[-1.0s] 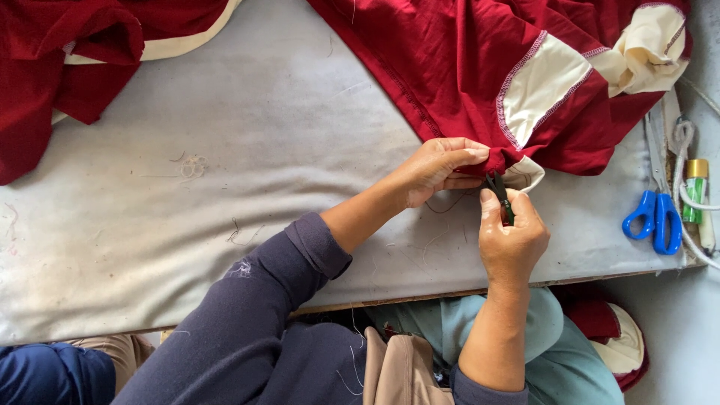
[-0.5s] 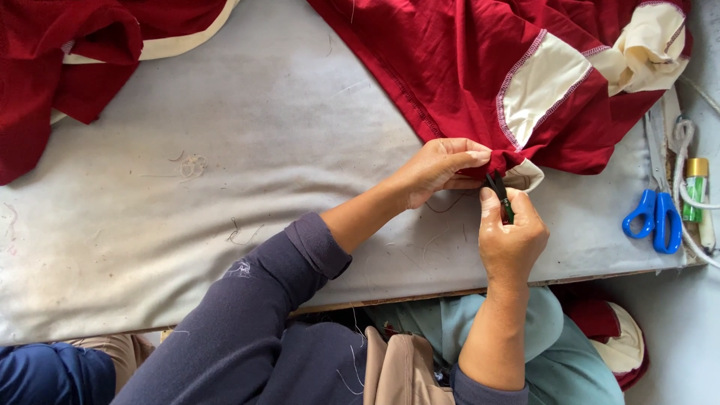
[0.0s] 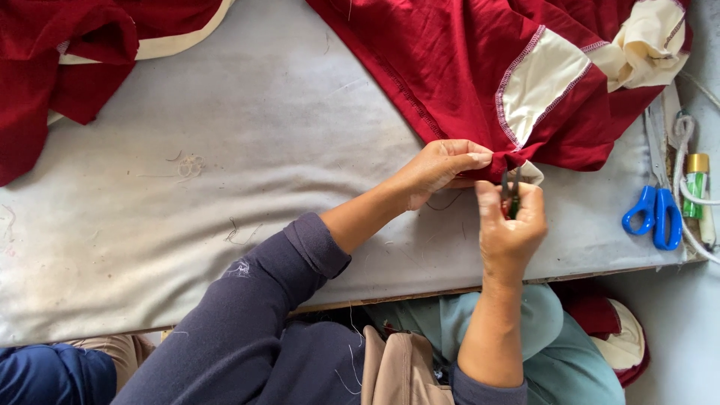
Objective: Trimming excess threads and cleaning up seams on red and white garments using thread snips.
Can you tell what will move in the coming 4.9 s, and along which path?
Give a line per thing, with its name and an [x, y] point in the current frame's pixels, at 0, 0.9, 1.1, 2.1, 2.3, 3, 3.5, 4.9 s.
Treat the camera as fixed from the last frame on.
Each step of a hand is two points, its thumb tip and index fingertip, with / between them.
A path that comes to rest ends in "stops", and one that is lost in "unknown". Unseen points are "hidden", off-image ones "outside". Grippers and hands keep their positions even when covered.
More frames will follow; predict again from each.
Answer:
black and red thread snips: [511, 194] [476, 201] [459, 268] [570, 202] [538, 198] [553, 193] [483, 206] [530, 197]
left hand: [487, 159]/[490, 157] [482, 150]/[488, 146] [482, 146]/[489, 143] [500, 176]/[504, 161] [493, 145]/[492, 136] [478, 115]/[480, 124] [449, 132]/[466, 104] [458, 167]/[492, 120]
right hand: [489, 182]/[500, 194] [456, 188]/[460, 196] [424, 277]/[432, 290] [533, 191]/[549, 191] [520, 204]/[523, 191] [533, 192]/[533, 188] [476, 210]/[473, 193] [499, 181]/[507, 173]

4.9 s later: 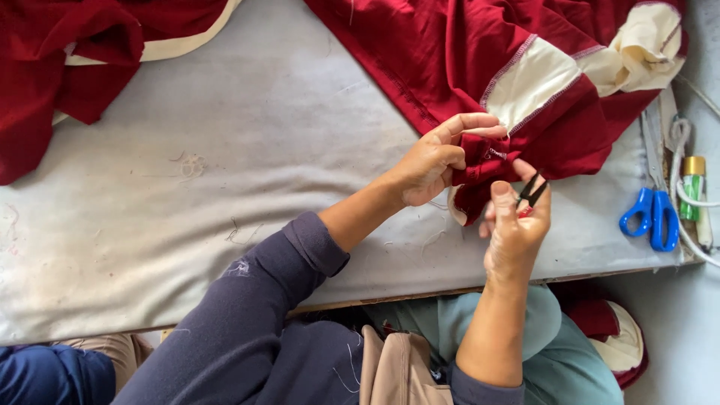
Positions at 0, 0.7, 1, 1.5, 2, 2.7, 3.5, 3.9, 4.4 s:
red and white garment: [509, 73] [514, 72] [518, 60] [507, 65] [497, 65] [506, 69] [500, 72] [504, 71] [507, 70]
black and red thread snips: [529, 197] [538, 211] [674, 195] [610, 165] [542, 157] [555, 187] [526, 210] [559, 206] [507, 186]
left hand: [458, 167]/[492, 122] [447, 134]/[479, 90] [461, 137]/[481, 113] [458, 120]/[439, 131] [481, 151]/[479, 154] [461, 121]/[458, 132] [454, 116]/[450, 126] [451, 111]/[447, 120] [462, 110]/[457, 124]
right hand: [499, 182]/[506, 174] [526, 200]/[530, 189] [633, 175]/[645, 158] [574, 155]/[564, 167] [513, 147]/[508, 156] [516, 186]/[509, 199] [490, 223]/[492, 216] [526, 211]/[513, 217] [478, 166]/[511, 148]

